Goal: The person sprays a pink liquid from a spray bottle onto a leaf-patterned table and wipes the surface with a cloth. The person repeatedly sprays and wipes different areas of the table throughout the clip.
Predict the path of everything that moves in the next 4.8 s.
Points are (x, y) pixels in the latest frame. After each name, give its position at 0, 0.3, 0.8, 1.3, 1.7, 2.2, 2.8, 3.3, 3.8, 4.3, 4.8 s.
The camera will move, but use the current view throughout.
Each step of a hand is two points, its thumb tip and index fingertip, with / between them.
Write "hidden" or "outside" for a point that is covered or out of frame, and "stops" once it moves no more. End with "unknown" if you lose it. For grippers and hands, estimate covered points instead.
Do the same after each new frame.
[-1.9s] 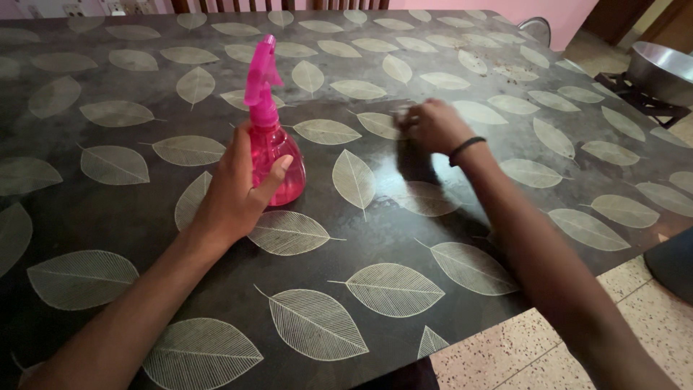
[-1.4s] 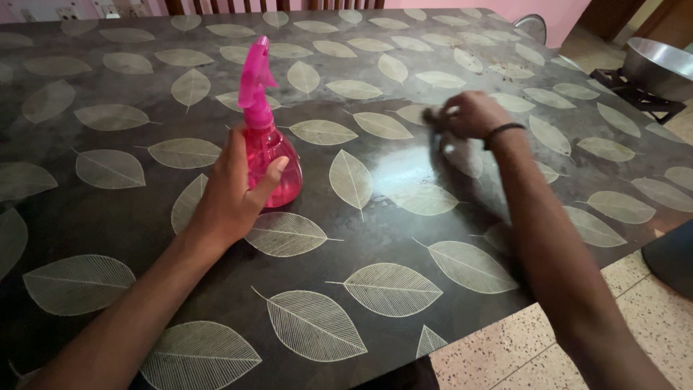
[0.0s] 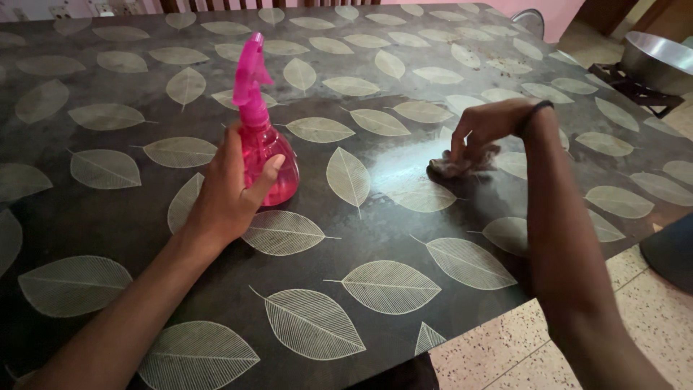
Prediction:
small grey-brown cloth: (459, 166) (459, 142) (455, 162) (417, 186) (475, 167) (412, 165) (415, 126) (380, 133) (384, 131) (428, 116) (365, 140)
right hand: (471, 157)/(455, 161) (464, 137)/(459, 132) (456, 159)/(444, 153) (421, 185)/(414, 178) (482, 160)/(465, 160) (415, 153)/(403, 147) (418, 131)/(420, 128) (398, 132)/(381, 130) (400, 137)/(388, 131) (440, 121)/(429, 116) (382, 142)/(369, 136)

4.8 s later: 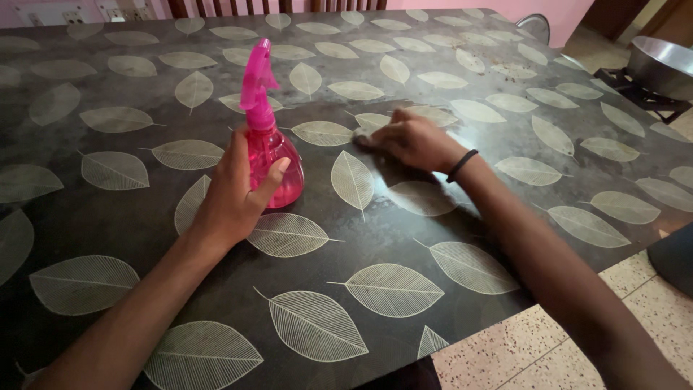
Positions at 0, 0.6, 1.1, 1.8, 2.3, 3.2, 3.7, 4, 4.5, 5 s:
small grey-brown cloth: (368, 142) (380, 138) (426, 132) (398, 163) (384, 217) (375, 219) (372, 185) (356, 184) (378, 143) (380, 140)
right hand: (386, 144)/(372, 138) (400, 140)/(383, 137) (436, 133)/(432, 128) (405, 161)/(397, 155) (402, 210)/(384, 214) (398, 209)/(376, 215) (395, 193)/(376, 179) (376, 182)/(361, 176) (399, 143)/(382, 135) (402, 138)/(389, 130)

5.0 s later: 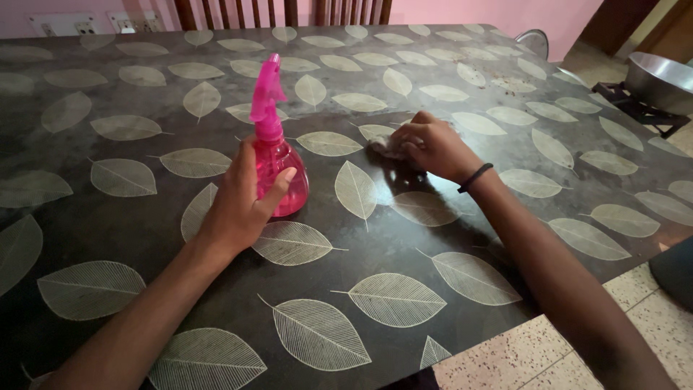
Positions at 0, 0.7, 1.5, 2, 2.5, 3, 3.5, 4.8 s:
pink spray bottle: (272, 148) (274, 147) (276, 146) (274, 138) (263, 165) (246, 139) (241, 125) (238, 131)
small grey-brown cloth: (384, 149) (383, 148) (386, 146) (401, 136) (401, 137) (401, 136) (330, 110) (337, 103)
left hand: (291, 172)/(273, 141) (293, 170)/(274, 139) (295, 139)/(262, 95) (294, 50)/(305, 85) (328, 109)/(298, 139) (290, 56)/(286, 103) (251, 83)/(254, 72) (253, 131)/(236, 113)
right hand: (406, 149)/(393, 140) (400, 156)/(390, 149) (399, 149)/(391, 145) (418, 144)/(409, 136) (417, 145)/(408, 137) (416, 142)/(408, 136) (332, 114)/(333, 114) (338, 103)/(342, 105)

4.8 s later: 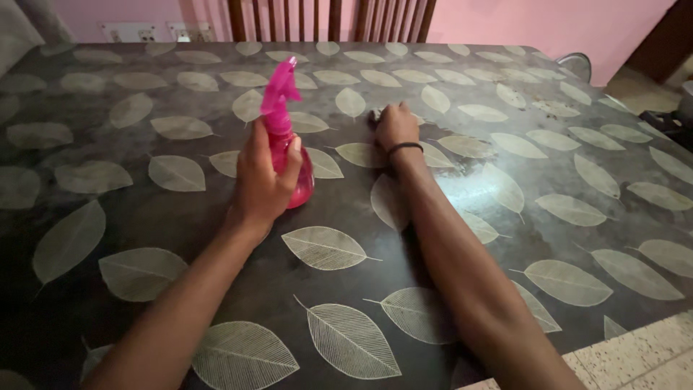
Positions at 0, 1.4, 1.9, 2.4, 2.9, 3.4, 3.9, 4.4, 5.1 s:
pink spray bottle: (283, 141) (275, 154) (278, 171) stops
small grey-brown cloth: (376, 117) (373, 212) (395, 200) (434, 214) (412, 282) (408, 246) (429, 240) (395, 278) (397, 274)
left hand: (296, 141)/(282, 124) (288, 152)/(277, 134) (293, 180)/(284, 153) stops
right hand: (377, 117)/(381, 119) (402, 226)/(384, 220) (413, 212)/(400, 208) (459, 218)/(438, 212) (434, 277)/(418, 279) (430, 245)/(414, 244) (452, 235)/(432, 238) (421, 273)/(403, 276) (417, 268)/(403, 274)

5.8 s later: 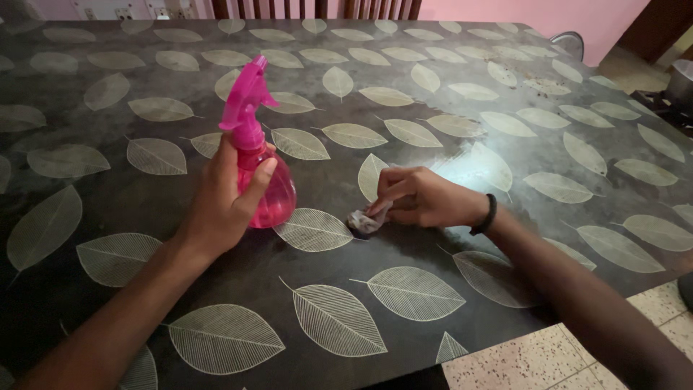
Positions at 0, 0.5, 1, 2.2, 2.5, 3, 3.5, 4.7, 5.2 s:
small grey-brown cloth: (366, 222) (373, 186) (372, 199) (404, 281) (393, 248) (311, 278) (387, 294) (352, 199) (349, 211)
left hand: (270, 164)/(262, 135) (270, 164)/(260, 136) (269, 164)/(260, 134) (271, 166)/(260, 134) (270, 164)/(259, 135) (267, 166)/(254, 132) (270, 167)/(259, 134) (277, 165)/(262, 128) (266, 111)/(252, 76)
right hand: (389, 222)/(368, 214) (398, 192)/(379, 179) (393, 209)/(377, 199) (421, 273)/(411, 282) (409, 237)/(389, 239) (337, 277)/(315, 271) (404, 290)/(390, 291) (373, 204)/(355, 201) (372, 212)/(352, 215)

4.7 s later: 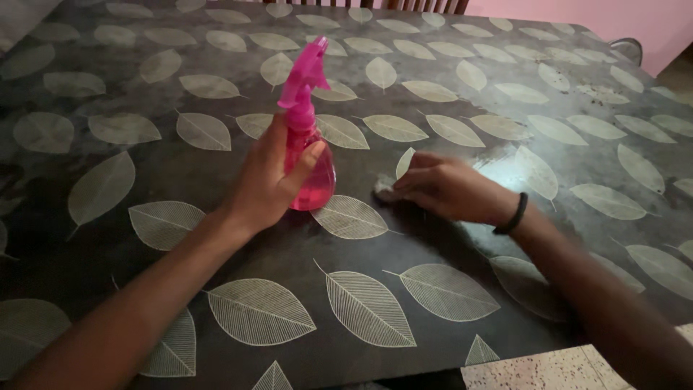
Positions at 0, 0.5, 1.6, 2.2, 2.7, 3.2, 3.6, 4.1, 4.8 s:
pink spray bottle: (303, 133) (301, 134) (339, 190) (336, 182) (335, 165) (337, 165) (337, 167) (337, 165) (326, 156)
small grey-brown cloth: (387, 191) (383, 202) (518, 199) (514, 208) (426, 236) (361, 267) (460, 177) (409, 189) (410, 193)
left hand: (319, 148)/(308, 110) (317, 92)/(306, 56) (437, 183)/(397, 185) (436, 152)/(395, 189) (359, 160)/(365, 135) (352, 169)/(352, 143) (354, 171)/(352, 144) (355, 169)/(354, 146) (346, 157)/(336, 136)
right hand: (407, 199)/(390, 193) (405, 206)/(385, 207) (543, 212)/(527, 201) (528, 223)/(520, 214) (451, 252)/(433, 240) (390, 292)/(367, 274) (465, 188)/(457, 176) (429, 205)/(411, 193) (432, 201)/(411, 194)

